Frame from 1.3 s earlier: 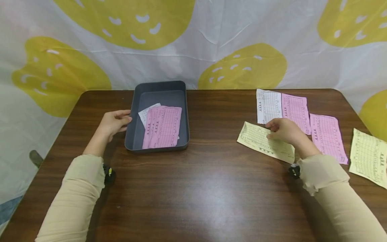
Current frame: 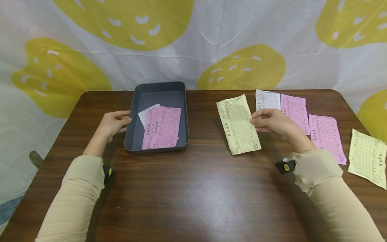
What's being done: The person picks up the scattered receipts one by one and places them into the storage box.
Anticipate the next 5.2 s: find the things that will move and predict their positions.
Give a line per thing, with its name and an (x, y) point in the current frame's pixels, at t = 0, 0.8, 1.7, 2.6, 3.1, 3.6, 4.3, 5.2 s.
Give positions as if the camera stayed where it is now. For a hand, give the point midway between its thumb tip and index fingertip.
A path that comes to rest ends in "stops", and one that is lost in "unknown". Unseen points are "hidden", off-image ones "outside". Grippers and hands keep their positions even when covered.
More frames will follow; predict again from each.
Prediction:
yellow receipt: (239, 124) (197, 114) (169, 120) (165, 125) stops
right hand: (249, 120) (212, 113) (184, 119) (179, 121) (180, 120) (201, 110) (252, 102) (277, 112)

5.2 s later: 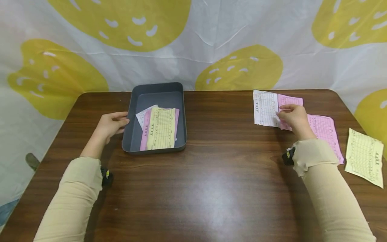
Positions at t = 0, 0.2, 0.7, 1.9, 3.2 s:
white receipt: (266, 108) (266, 108) (263, 110) (257, 114) (231, 100)
right hand: (275, 112) (275, 115) (270, 118) (267, 120) (243, 107)

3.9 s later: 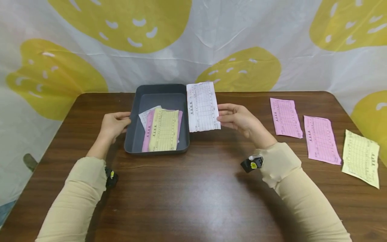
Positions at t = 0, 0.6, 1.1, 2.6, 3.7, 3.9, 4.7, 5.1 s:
white receipt: (203, 107) (188, 117) (185, 124) (187, 131) stops
dark gray storage box: (159, 119) (169, 119) (177, 119) (184, 120) stops
left hand: (136, 116) (146, 116) (153, 116) (160, 117) stops
right hand: (219, 114) (203, 122) (199, 126) (262, 106) (294, 117) (294, 119) (290, 125) (290, 124)

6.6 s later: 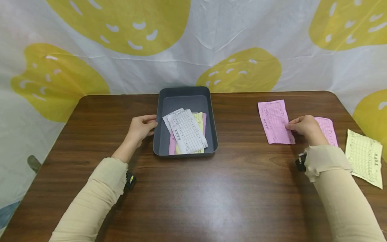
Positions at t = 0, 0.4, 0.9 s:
pink receipt: (276, 122) (273, 115) (262, 103)
right hand: (285, 128) (280, 118) (270, 106)

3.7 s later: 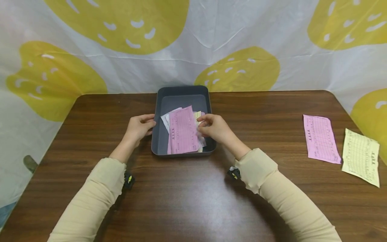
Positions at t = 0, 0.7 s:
right hand: (200, 125) (220, 115)

